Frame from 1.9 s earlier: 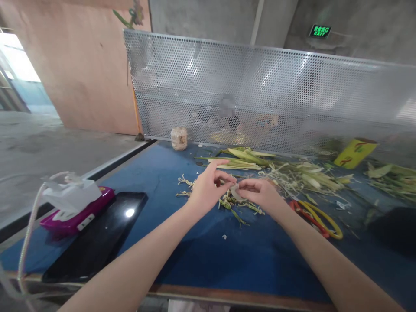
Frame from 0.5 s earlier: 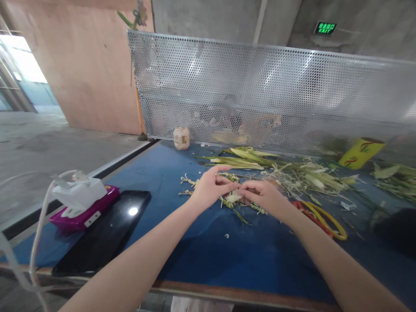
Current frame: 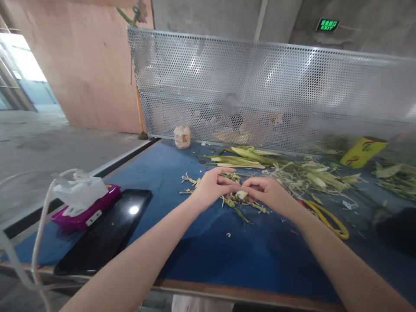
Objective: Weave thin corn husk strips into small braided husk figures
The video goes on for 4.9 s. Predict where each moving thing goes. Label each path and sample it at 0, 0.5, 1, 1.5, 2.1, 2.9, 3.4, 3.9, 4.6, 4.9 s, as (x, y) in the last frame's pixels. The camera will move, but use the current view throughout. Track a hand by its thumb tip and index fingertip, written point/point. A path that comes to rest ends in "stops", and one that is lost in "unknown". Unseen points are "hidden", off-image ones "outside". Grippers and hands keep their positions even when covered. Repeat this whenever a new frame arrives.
left hand: (241, 188)/(235, 172) (238, 188)/(237, 166) (238, 187)/(240, 164) (240, 188)/(233, 166) (240, 189)/(234, 171) (243, 188)/(237, 167) (244, 188)/(236, 174) (240, 194)/(238, 178) (248, 193)/(239, 183) (245, 199)/(240, 180)
right hand: (241, 188)/(243, 196) (241, 188)/(242, 196) (242, 185)/(242, 196) (241, 191)/(243, 198) (242, 193)/(242, 199) (242, 187)/(243, 198) (241, 188)/(245, 199) (243, 196)/(245, 202) (244, 196)/(244, 201) (245, 196)/(249, 202)

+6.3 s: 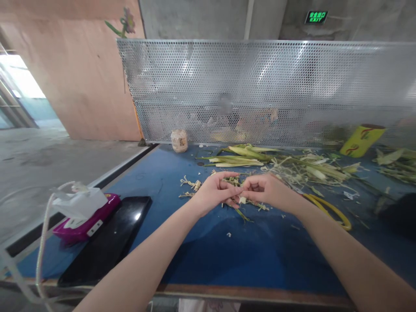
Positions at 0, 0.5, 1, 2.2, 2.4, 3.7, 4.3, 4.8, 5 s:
pale corn husk strip: (242, 198) (238, 196) (239, 194) (242, 204) (241, 206) (238, 202) (241, 205) (242, 209) (241, 214)
left hand: (244, 189)/(240, 176) (241, 190)/(237, 173) (242, 187)/(236, 173) (242, 202)/(241, 186) (243, 203)/(240, 188) (241, 199)/(237, 182) (242, 204)/(237, 182) (243, 209)/(240, 186) (242, 212)/(243, 192)
right hand: (240, 195)/(246, 199) (239, 191)/(243, 199) (241, 187)/(244, 193) (240, 197)/(245, 203) (239, 199)/(244, 204) (238, 195)/(240, 201) (239, 198)/(244, 203) (239, 202)/(244, 206) (239, 207)/(243, 210)

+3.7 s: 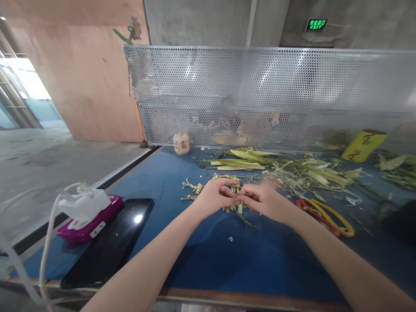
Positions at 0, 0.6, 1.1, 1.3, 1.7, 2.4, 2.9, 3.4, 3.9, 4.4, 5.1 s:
pale corn husk strip: (240, 205) (243, 209) (244, 213) (244, 218) (243, 214) (242, 208) (244, 207) (244, 210) (243, 213) (245, 214) (243, 206)
left hand: (244, 203)/(239, 185) (245, 208)/(239, 186) (245, 213)/(242, 190) (245, 217)/(245, 196) (242, 216)/(244, 196) (243, 207)/(241, 189) (246, 209)/(241, 187) (244, 209)/(242, 191) (245, 212)/(242, 195) (247, 218)/(246, 198) (242, 216)/(246, 197)
right hand: (240, 199)/(243, 205) (241, 202)/(247, 207) (242, 206)/(247, 211) (242, 211)/(245, 214) (240, 207)/(245, 213) (240, 201)/(249, 211) (241, 202)/(248, 210) (241, 204)/(245, 215) (242, 206)/(247, 214) (245, 209)/(248, 214) (242, 212)/(246, 214)

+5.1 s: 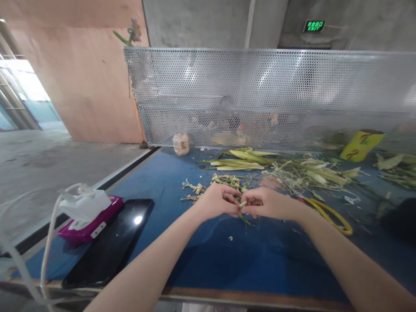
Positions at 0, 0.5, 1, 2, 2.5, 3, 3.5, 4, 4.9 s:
left hand: (242, 215)/(246, 197) (244, 213)/(244, 195) (243, 207)/(241, 195) (241, 200)/(241, 188) (240, 200)/(242, 190) (241, 204)/(241, 190) (245, 201)/(240, 185) (242, 204)/(239, 192) (235, 196)/(240, 177)
right hand: (241, 212)/(245, 213) (242, 211)/(245, 215) (247, 205)/(253, 215) (242, 198)/(244, 202) (244, 197)/(243, 204) (241, 197)/(243, 205) (241, 198)/(243, 205) (239, 201)/(243, 209) (241, 195)/(246, 205)

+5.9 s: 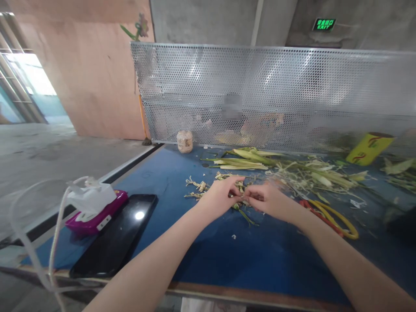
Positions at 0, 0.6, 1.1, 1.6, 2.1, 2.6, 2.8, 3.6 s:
pale corn husk strip: (244, 199) (245, 200) (244, 200) (244, 200) (243, 196) (244, 196) (244, 196) (245, 187)
left hand: (244, 199)/(245, 180) (244, 201)/(244, 174) (239, 199)/(243, 174) (240, 202)/(246, 179) (244, 197)/(243, 168) (242, 196)/(244, 171) (243, 197)/(245, 172) (243, 190)/(239, 170)
right hand: (245, 199)/(250, 206) (247, 200)/(250, 206) (245, 200)/(248, 208) (247, 202)/(249, 208) (246, 197)/(248, 202) (245, 195)/(248, 203) (247, 194)/(249, 201) (253, 178)/(252, 192)

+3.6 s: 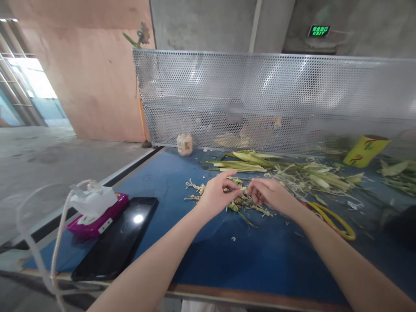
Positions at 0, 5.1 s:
pale corn husk strip: (244, 190) (265, 196)
left hand: (242, 193)/(238, 173) (269, 198)/(258, 180)
right hand: (251, 181)/(250, 194) (312, 214)/(332, 227)

